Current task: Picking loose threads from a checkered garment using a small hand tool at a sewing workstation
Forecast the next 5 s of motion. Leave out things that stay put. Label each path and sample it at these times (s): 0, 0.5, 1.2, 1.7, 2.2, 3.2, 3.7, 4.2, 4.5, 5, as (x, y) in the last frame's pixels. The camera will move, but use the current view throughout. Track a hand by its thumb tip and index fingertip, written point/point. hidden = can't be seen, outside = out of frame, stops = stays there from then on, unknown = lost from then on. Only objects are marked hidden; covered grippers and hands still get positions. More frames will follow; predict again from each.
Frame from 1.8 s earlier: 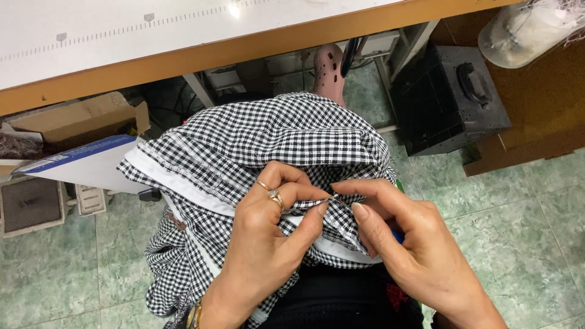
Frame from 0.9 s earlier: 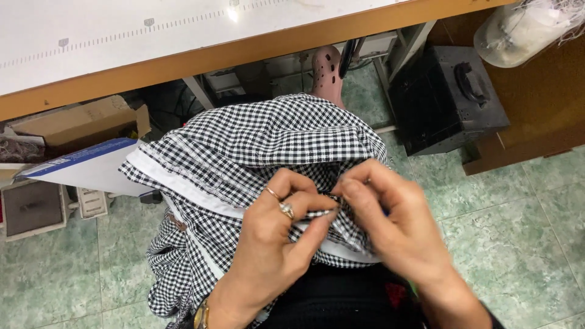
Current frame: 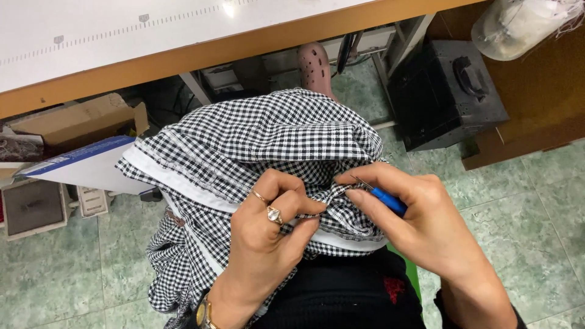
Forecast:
blue-handled seam ripper: (384, 196) (388, 222) (385, 221) (385, 220) (387, 217) (378, 217) (379, 200) (380, 183) (378, 185) (381, 199)
left hand: (312, 209)/(317, 208) (311, 206)/(314, 205) (312, 205)/(314, 209) (312, 206)/(312, 210) (311, 212)/(311, 212) (311, 210)/(306, 210) (325, 214)/(320, 222) (319, 207)/(312, 213) (335, 206)/(319, 200) (316, 207)/(319, 208)
right hand: (349, 199)/(338, 185) (350, 213)/(329, 189) (345, 213)/(324, 193) (346, 211)/(325, 196) (345, 207)/(326, 197) (337, 208)/(322, 197) (327, 180)/(333, 199) (344, 188)/(338, 184) (343, 190)/(338, 184) (352, 203)/(329, 188)

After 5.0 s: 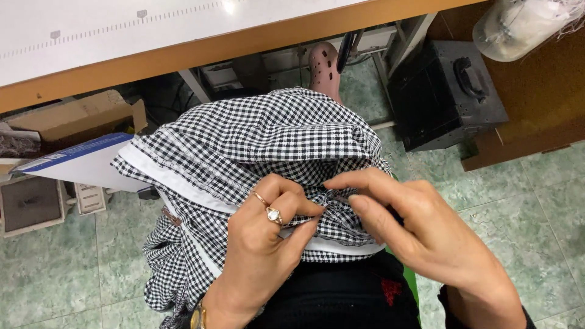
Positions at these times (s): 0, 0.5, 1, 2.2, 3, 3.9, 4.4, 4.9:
black and white checkered garment: (254, 180) (252, 179) (251, 179) (253, 181) (257, 182) (262, 181) (266, 178) (265, 159)
blue-handled seam ripper: (381, 201) (385, 217) (380, 216) (397, 180) (413, 174) (426, 209) (409, 210) (356, 227)
left hand: (316, 208)/(318, 209) (315, 208)/(318, 208) (316, 207)/(317, 209) (324, 211)/(322, 206) (330, 217)/(328, 186) (335, 217)/(326, 187) (287, 179)/(303, 184) (196, 112)/(208, 126)
right hand: (353, 204)/(329, 189) (346, 212)/(326, 194) (341, 213)/(319, 195) (353, 179)/(393, 206) (385, 164)/(375, 192) (390, 220)/(396, 221) (370, 246)/(365, 205) (331, 229)/(336, 227)

